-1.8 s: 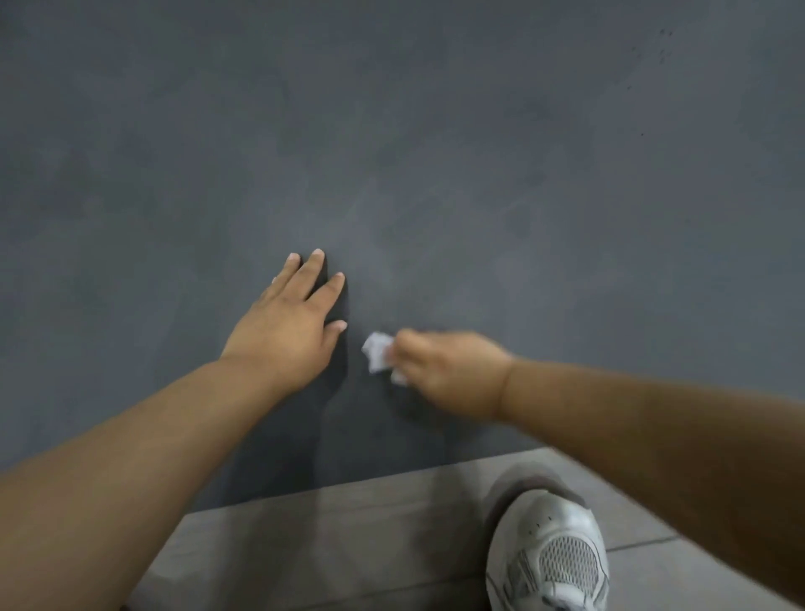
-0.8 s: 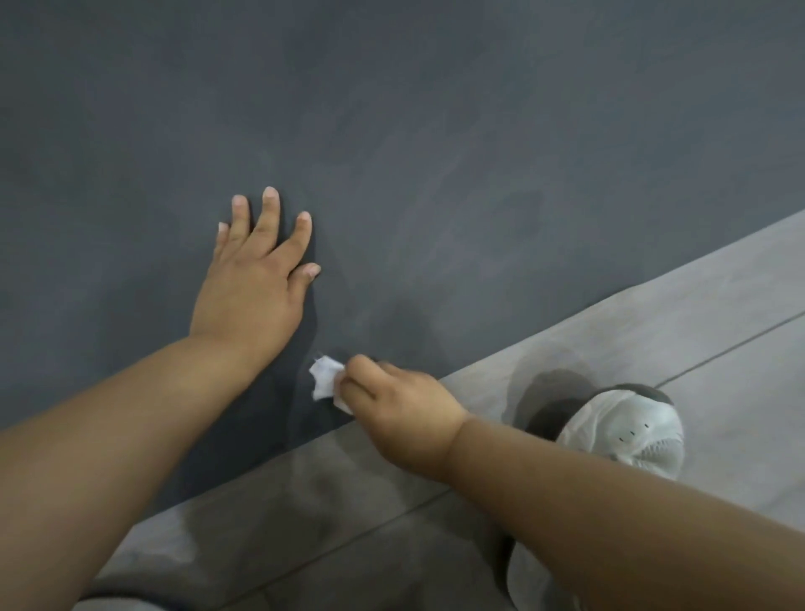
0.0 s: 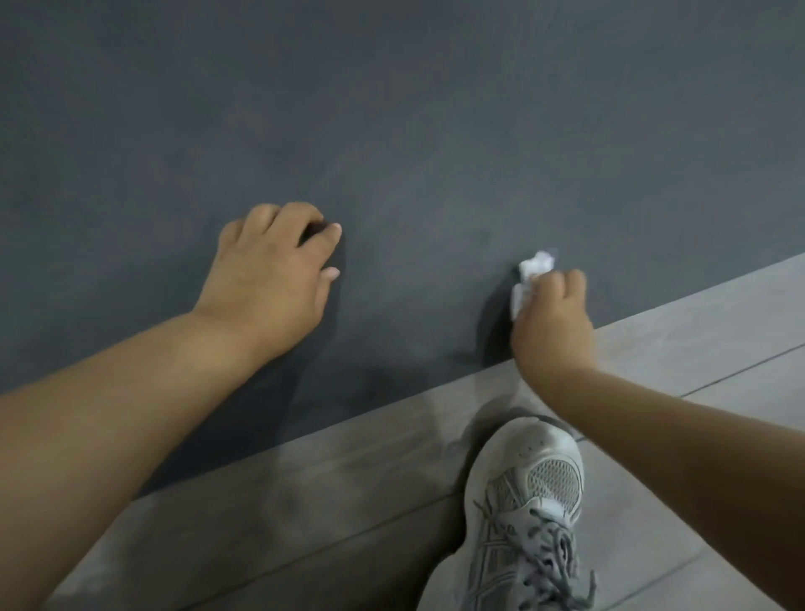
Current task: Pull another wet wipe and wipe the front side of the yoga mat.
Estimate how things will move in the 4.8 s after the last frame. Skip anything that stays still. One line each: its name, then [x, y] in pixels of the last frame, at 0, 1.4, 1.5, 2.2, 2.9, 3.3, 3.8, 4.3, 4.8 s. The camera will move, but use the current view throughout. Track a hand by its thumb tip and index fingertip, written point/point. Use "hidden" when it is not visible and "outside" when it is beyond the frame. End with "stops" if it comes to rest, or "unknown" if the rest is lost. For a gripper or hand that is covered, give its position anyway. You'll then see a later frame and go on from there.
crumpled white wet wipe: [532, 273] [582, 130] [513, 136] [412, 123] outside outside outside [586, 8] [645, 158]
left hand: [317, 277]/[316, 233] [382, 179]/[374, 125] [368, 163]/[357, 85] [309, 78]/[276, 6] [294, 61]/outside [291, 60]/outside [291, 58]/outside [286, 64]/outside [479, 167]/[481, 98]
right hand: [535, 297]/[542, 289] [577, 137]/[584, 132] [513, 144]/[522, 126] [425, 127]/[407, 115] outside outside outside [588, 33]/[581, 20] [644, 161]/[651, 163]

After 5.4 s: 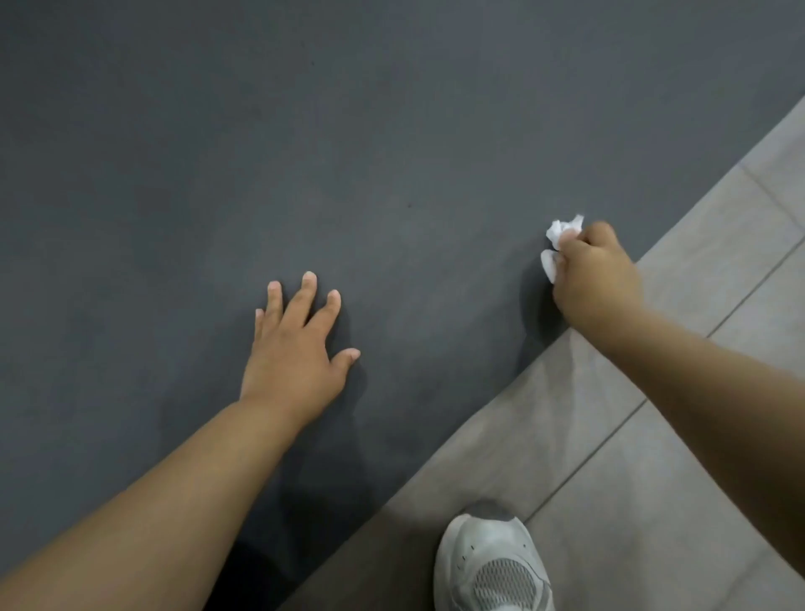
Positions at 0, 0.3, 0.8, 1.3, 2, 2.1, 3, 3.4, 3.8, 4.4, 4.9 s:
crumpled white wet wipe: [560, 238] [488, 309] [451, 270] [360, 254] [441, 69] [366, 108] [343, 15] [343, 9] [364, 120] [568, 61] [555, 120]
left hand: [356, 339]/[332, 279] [353, 330]/[330, 284] [361, 285]/[325, 232] [308, 232]/[256, 174] [272, 200]/[212, 116] [273, 200]/[213, 116] [278, 196]/[217, 119] [276, 189]/[215, 119] [274, 195]/[214, 118] [322, 186]/[328, 132] [435, 192]/[425, 151]
right hand: [563, 254]/[557, 242] [508, 327]/[492, 309] [461, 275]/[464, 274] [372, 250]/[373, 262] [448, 88]/[442, 85] [367, 130]/[360, 142] [358, 40]/[353, 36] [346, 14]/outside [392, 128]/[364, 115] [594, 59]/[579, 14] [572, 123]/[556, 115]

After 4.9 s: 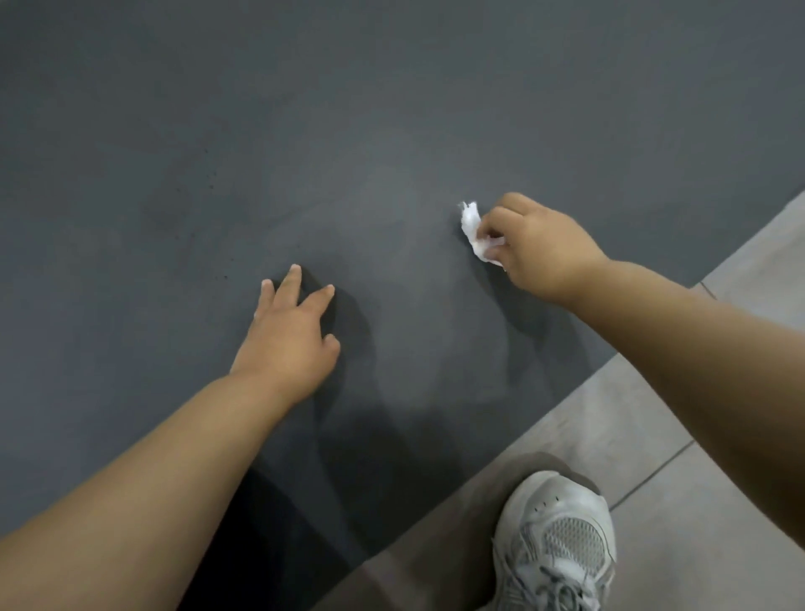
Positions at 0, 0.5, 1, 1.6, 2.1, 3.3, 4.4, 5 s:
crumpled white wet wipe: [477, 234] [437, 395] [510, 369] [414, 318] [364, 282] [400, 32] [577, 173] [634, 256]
left hand: [330, 327]/[328, 274] [375, 324]/[357, 272] [387, 328]/[362, 279] [374, 304]/[347, 251] [328, 280]/[280, 218] [277, 243]/[238, 169] [327, 251]/[352, 190] [469, 288]/[448, 231]
right hand: [495, 240]/[479, 229] [446, 401]/[417, 369] [512, 364]/[510, 352] [428, 314]/[423, 308] [371, 279]/[369, 276] [412, 25]/[421, 47] [590, 176]/[588, 191] [645, 266]/[635, 270]

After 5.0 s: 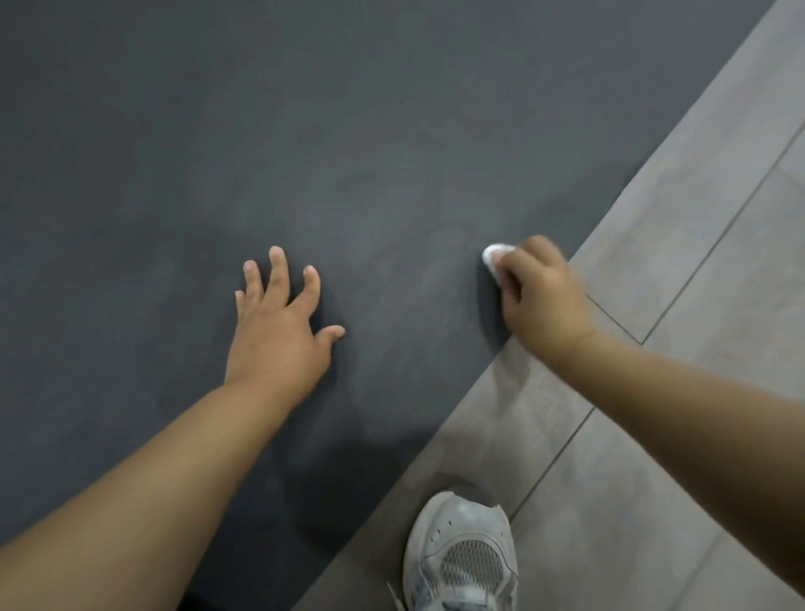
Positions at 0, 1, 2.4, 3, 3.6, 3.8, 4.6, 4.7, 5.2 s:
crumpled white wet wipe: [494, 258] [458, 173] [370, 88] [277, 152] [227, 98] [312, 2] [473, 41] [500, 88] [630, 118]
left hand: [338, 316]/[308, 259] [310, 239]/[259, 169] [290, 223]/[239, 142] [271, 206]/[243, 138] [210, 162]/[158, 70] [209, 161]/[162, 73] [192, 159]/[165, 71] [190, 149]/[209, 83] [445, 210]/[411, 156]
right hand: [505, 267]/[499, 271] [472, 179]/[473, 194] [380, 99]/[372, 110] [287, 161]/[276, 164] [237, 105]/[224, 107] outside/[326, 15] [475, 22]/[488, 34] [506, 78]/[510, 83] [641, 119]/[636, 120]

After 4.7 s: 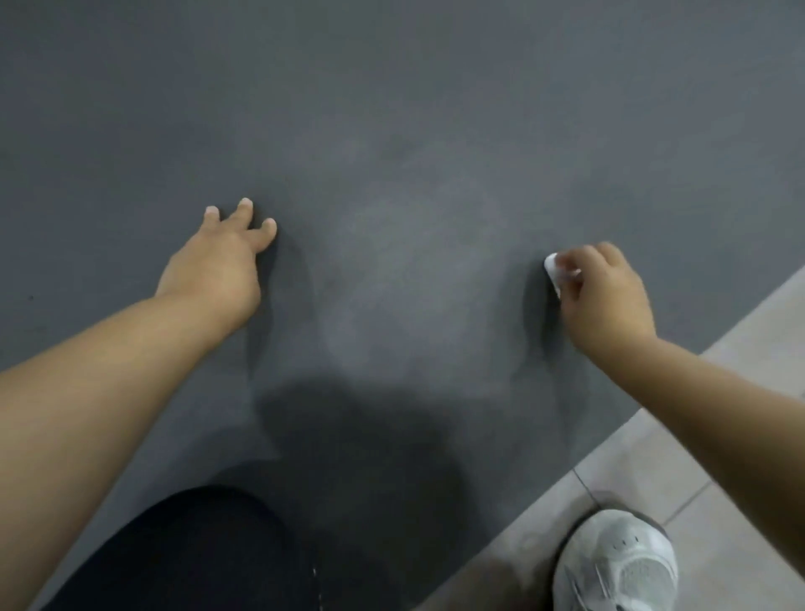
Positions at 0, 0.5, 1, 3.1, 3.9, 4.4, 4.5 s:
crumpled white wet wipe: [553, 271] [674, 324] [686, 337] [589, 146] [527, 73] [568, 84] [573, 130]
left hand: [233, 277]/[267, 208] [471, 387]/[450, 319] [465, 391]/[446, 321] [449, 284]/[410, 199] [400, 242]/[365, 147] [390, 239]/[360, 148] [389, 239]/[360, 150]
right hand: [561, 266]/[564, 268] [684, 332]/[679, 327] [697, 346]/[689, 343] [590, 166]/[577, 161] [543, 74]/[530, 68] [589, 83]/[582, 89] [586, 138]/[578, 138]

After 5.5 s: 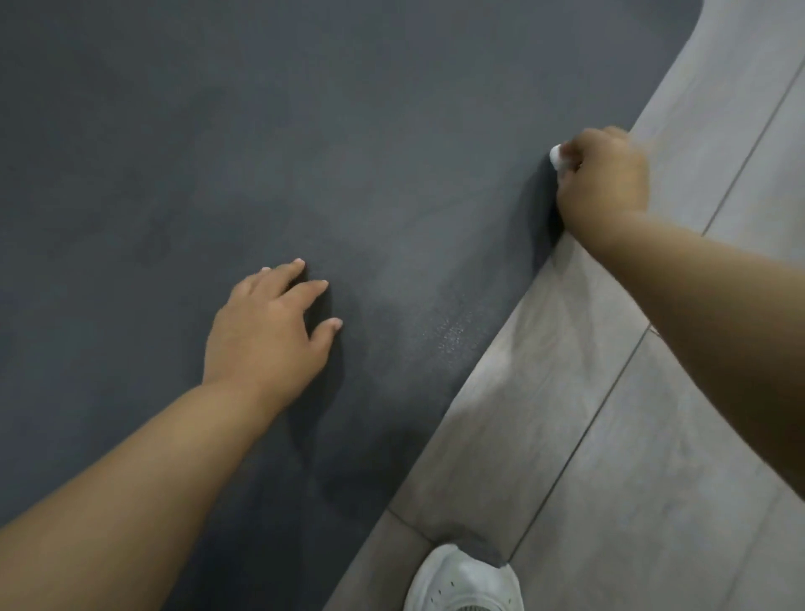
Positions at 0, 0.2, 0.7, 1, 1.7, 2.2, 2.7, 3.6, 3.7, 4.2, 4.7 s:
crumpled white wet wipe: [556, 156] [432, 287] [390, 243] [412, 141] [369, 113] [329, 104] [287, 85] [168, 82] [200, 53] [401, 143] [512, 165]
left hand: [338, 315]/[320, 272] [315, 279]/[289, 232] [266, 216]/[200, 127] [263, 222]/[205, 143] [270, 216]/[212, 143] [262, 205]/[210, 130] [204, 205]/[141, 118] [202, 200]/[145, 122] [202, 201]/[144, 121] [172, 195]/[166, 125] [440, 183]/[395, 126]
right hand: [571, 153]/[569, 157] [441, 294]/[428, 289] [404, 257]/[400, 255] [424, 152]/[420, 157] [379, 118]/[379, 124] [334, 101]/[338, 113] [293, 82]/[297, 97] [173, 79]/[184, 99] [200, 41]/[220, 65] [416, 142]/[404, 140] [525, 165]/[522, 171]

